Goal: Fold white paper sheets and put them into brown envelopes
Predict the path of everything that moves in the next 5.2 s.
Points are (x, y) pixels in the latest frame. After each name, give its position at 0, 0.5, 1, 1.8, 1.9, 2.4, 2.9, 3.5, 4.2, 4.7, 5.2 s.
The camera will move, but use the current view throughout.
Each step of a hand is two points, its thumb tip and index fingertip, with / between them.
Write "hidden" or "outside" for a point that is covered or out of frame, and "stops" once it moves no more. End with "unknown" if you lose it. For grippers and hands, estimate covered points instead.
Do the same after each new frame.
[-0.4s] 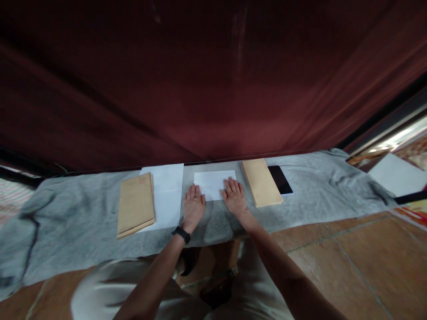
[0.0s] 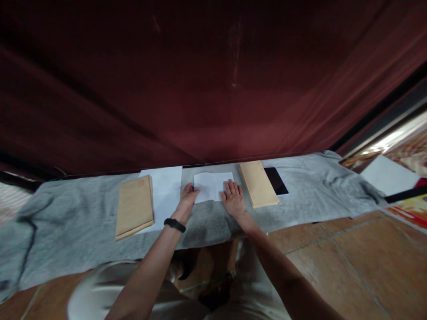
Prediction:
folded white paper sheet: (213, 187) (215, 190) (218, 188) (215, 206) (215, 206) (214, 202) (214, 198) (215, 196) (214, 194) stops
left hand: (200, 191)/(198, 187) (207, 193)/(205, 192) (204, 199)/(203, 194) (195, 231)/(209, 215) (197, 236)/(211, 218) (204, 225)/(207, 222) (201, 208)/(200, 213) (202, 201)/(200, 204) (202, 195)/(200, 198) (202, 191)/(199, 194) (202, 190)/(198, 193)
right hand: (222, 193)/(226, 183) (216, 205)/(213, 193) (232, 190)/(227, 187) (232, 221)/(221, 210) (231, 221)/(221, 210) (232, 220)/(226, 217) (231, 205)/(230, 208) (230, 200)/(232, 202) (229, 193)/(232, 195) (228, 189)/(231, 191) (228, 189)/(232, 190)

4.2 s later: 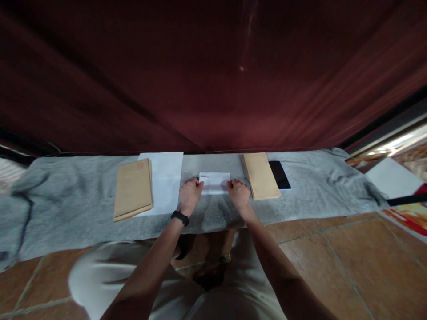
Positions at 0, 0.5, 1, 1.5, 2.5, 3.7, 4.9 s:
left hand: (202, 183)/(200, 186) (202, 179)/(199, 183) (203, 179)/(198, 181) (203, 178)/(199, 182) (211, 196)/(213, 183) (213, 191)/(207, 180) (211, 187)/(207, 176)
right hand: (230, 183)/(233, 186) (229, 180)/(232, 182) (230, 179)/(233, 181) (219, 187)/(220, 178) (212, 189)/(212, 180) (226, 191)/(228, 180) (220, 186)/(221, 176)

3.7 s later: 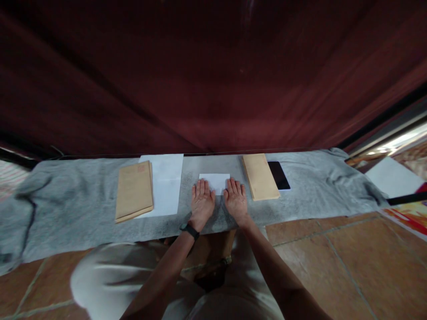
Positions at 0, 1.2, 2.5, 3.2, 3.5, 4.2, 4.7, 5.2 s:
left hand: (213, 192)/(207, 182) (211, 188)/(207, 177) (215, 191)/(215, 180) (218, 197)/(221, 187) (218, 194)/(218, 183) (218, 188)/(216, 178) (212, 185)/(208, 175) (205, 184)/(202, 175)
right hand: (226, 192)/(228, 181) (220, 187)/(221, 177) (224, 189)/(226, 179) (219, 188)/(219, 180) (222, 189)/(224, 179) stops

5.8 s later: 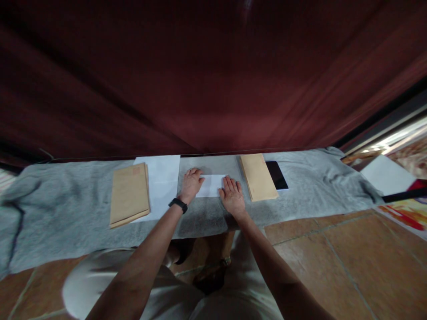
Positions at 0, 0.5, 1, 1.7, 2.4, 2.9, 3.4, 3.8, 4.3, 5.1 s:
left hand: (202, 179)/(203, 174) (203, 178)/(202, 176) (203, 178)/(202, 176) (202, 178)/(202, 180) (203, 180)/(202, 179) (215, 203)/(215, 192) (217, 208)/(214, 193) (218, 209)/(218, 195) stops

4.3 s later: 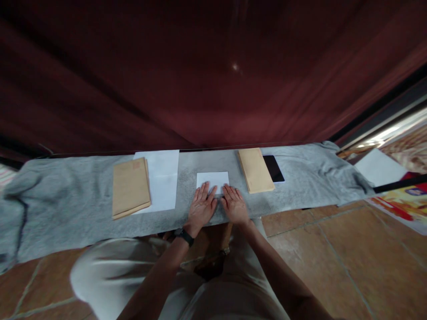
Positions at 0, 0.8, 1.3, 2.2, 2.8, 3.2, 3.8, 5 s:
left hand: (214, 201)/(216, 188) (215, 201)/(218, 189) (215, 201)/(218, 189) (223, 191)/(226, 182) (209, 189)/(206, 177) (203, 195)/(199, 183) (218, 199)/(221, 188) (205, 195)/(203, 185)
right hand: (223, 199)/(222, 188) (224, 185)/(223, 176) (222, 203)/(219, 192) (222, 205)/(219, 194) (221, 203)/(218, 193) (221, 203)/(218, 193) (224, 203)/(219, 193) (225, 204)/(220, 194)

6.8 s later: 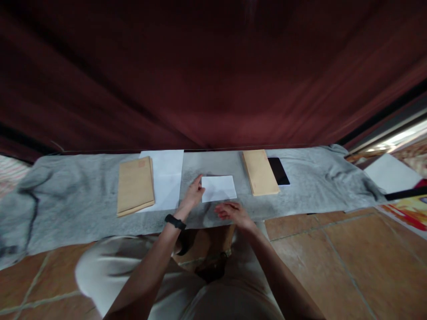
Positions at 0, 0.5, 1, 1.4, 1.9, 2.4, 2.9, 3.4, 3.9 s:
left hand: (203, 190)/(205, 176) (202, 193)/(202, 180) (218, 199)/(217, 187) (217, 200)/(218, 187) (216, 202)/(217, 189) (217, 202)/(217, 188) (216, 201)/(216, 187) (211, 199)/(208, 186) (218, 213)/(220, 202)
right hand: (221, 204)/(216, 208) (220, 197)/(218, 187) (221, 197)/(218, 186) (221, 196)/(219, 185) (214, 194)/(213, 184) (219, 193)/(220, 183) (223, 194)/(227, 182) stops

